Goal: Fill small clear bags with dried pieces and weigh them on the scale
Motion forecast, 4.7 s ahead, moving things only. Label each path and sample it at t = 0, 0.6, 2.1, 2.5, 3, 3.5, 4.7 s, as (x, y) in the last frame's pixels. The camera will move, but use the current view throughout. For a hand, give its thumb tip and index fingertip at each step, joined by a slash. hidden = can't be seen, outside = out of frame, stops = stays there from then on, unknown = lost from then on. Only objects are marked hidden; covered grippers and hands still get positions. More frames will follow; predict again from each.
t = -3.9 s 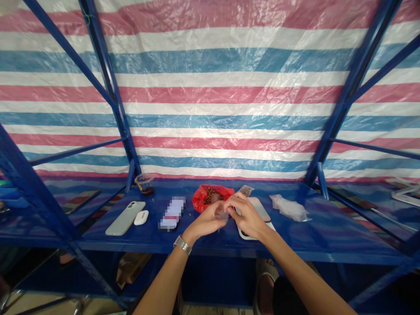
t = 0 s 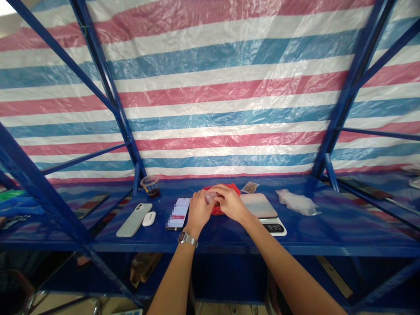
small clear plastic scoop: (212, 195) (223, 192) (214, 193) (211, 193) (210, 194) (222, 192) (218, 199)
right hand: (218, 199)/(206, 194) (230, 196)/(224, 190) (217, 197)/(211, 191) (216, 196)/(209, 191) (217, 194)/(207, 190) (228, 195)/(221, 189) (221, 202)/(214, 197)

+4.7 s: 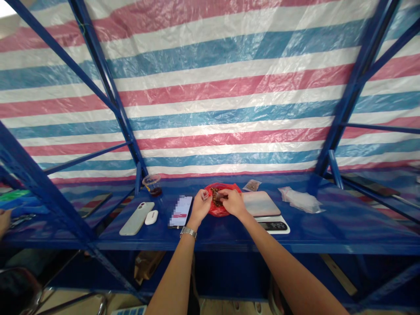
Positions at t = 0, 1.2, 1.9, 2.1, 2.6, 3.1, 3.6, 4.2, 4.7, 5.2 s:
small clear zip bag: (205, 195) (207, 196) (202, 192) (203, 190) (221, 191) (223, 193) (240, 187) (258, 201) stops
small clear plastic scoop: (220, 197) (212, 194) (220, 194) hidden hidden hidden (225, 198) (225, 198) hidden hidden
left hand: (212, 196)/(210, 196) (213, 199)/(211, 197) (211, 193)/(205, 190) (209, 194)/(204, 186) (219, 188)/(216, 179) (219, 186)/(218, 184) (225, 187)/(223, 185) (234, 211)/(239, 211) (229, 204)/(236, 206) (233, 205)/(240, 209)
right hand: (223, 200)/(215, 195) (217, 195)/(210, 191) (220, 193)/(216, 186) (210, 195)/(205, 193) (224, 183)/(222, 176) (229, 181)/(231, 176) (246, 180)/(246, 174) (271, 186)/(269, 184) (272, 185)/(267, 183) (265, 188)/(263, 189)

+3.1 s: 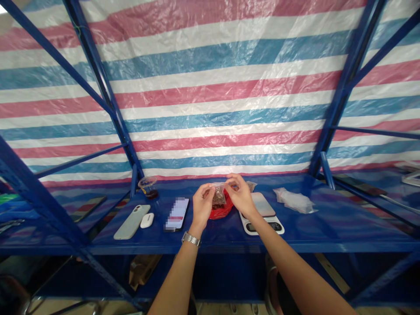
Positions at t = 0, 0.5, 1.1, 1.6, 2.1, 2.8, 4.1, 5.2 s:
small clear zip bag: (219, 194) (236, 188) (253, 202) (253, 202) (253, 202) (254, 201) (220, 204) (220, 204)
left hand: (215, 187)/(214, 186) (221, 189)/(220, 187) (230, 213)/(236, 213) (226, 206)/(232, 208) (229, 206)/(236, 210) (233, 206)/(239, 210) (218, 201)/(223, 196) (219, 201)/(226, 198)
right hand: (225, 183)/(227, 177) (242, 182)/(242, 176) (266, 188)/(265, 185) (267, 187)/(263, 184) (261, 189)/(259, 190) (258, 190)/(256, 191) (222, 194)/(219, 190) (218, 198)/(213, 197)

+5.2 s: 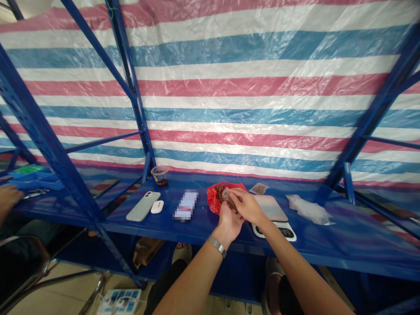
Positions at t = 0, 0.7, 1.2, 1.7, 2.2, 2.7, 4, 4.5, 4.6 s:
small clear zip bag: (230, 201) (233, 193) (261, 199) (263, 208) (263, 208) (263, 208) (240, 202) stops
left hand: (230, 198)/(237, 196) (233, 191)/(231, 185) (236, 192)/(233, 182) (238, 194)/(240, 188) (237, 200)/(243, 194) (235, 201)/(242, 195) (241, 193)/(243, 193) stops
right hand: (230, 195)/(224, 194) (240, 185)/(239, 184) (265, 190)/(263, 192) (278, 193)/(275, 193) (276, 194)/(272, 196) (271, 194)/(268, 195) (244, 192)/(244, 185) stops

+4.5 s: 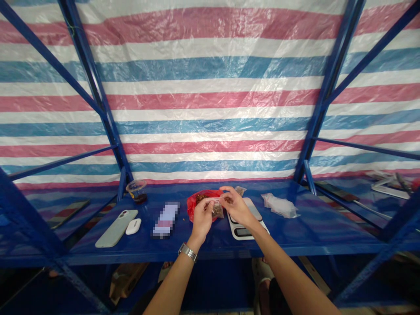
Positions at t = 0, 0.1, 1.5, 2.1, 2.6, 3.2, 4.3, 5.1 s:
small clear zip bag: (217, 208) (217, 208) (218, 208) (221, 209) (235, 199) (248, 190) stops
small clear zip bag: hidden hidden hidden hidden hidden (267, 201) (219, 208) (193, 206)
left hand: (216, 200)/(219, 200) (216, 200)/(219, 200) (216, 200)/(216, 201) (218, 203)/(218, 206) (205, 195)/(207, 189) (207, 196)/(213, 196) (228, 215)/(225, 199) (195, 194)/(193, 195)
right hand: (219, 199)/(220, 190) (219, 200)/(220, 190) (218, 201)/(218, 191) (218, 203)/(220, 194) (250, 181)/(251, 180) (269, 199)/(270, 195) (225, 212)/(222, 215) (209, 205)/(207, 203)

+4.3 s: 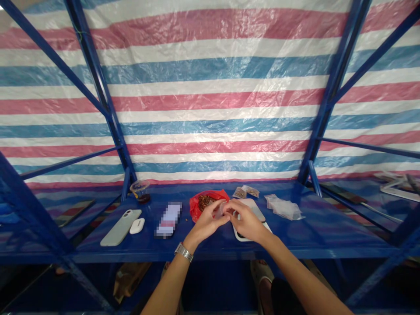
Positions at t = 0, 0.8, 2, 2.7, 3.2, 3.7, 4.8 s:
small clear zip bag: (222, 209) (195, 206) (202, 209) (202, 207) (198, 197) (204, 202) hidden
small clear plastic scoop: hidden (211, 203) (212, 204) (213, 200) (215, 191) (208, 198) (215, 210)
left hand: (231, 216)/(228, 200) (198, 195)/(196, 195) (205, 198)/(204, 196) (200, 196)/(201, 197) (203, 197)/(200, 197) (210, 204)/(207, 191) unknown
right hand: (228, 213)/(224, 216) (212, 206)/(210, 203) (215, 208)/(209, 200) (214, 205)/(209, 198) (215, 195)/(214, 188) (216, 203)/(204, 196) (220, 213)/(209, 210)

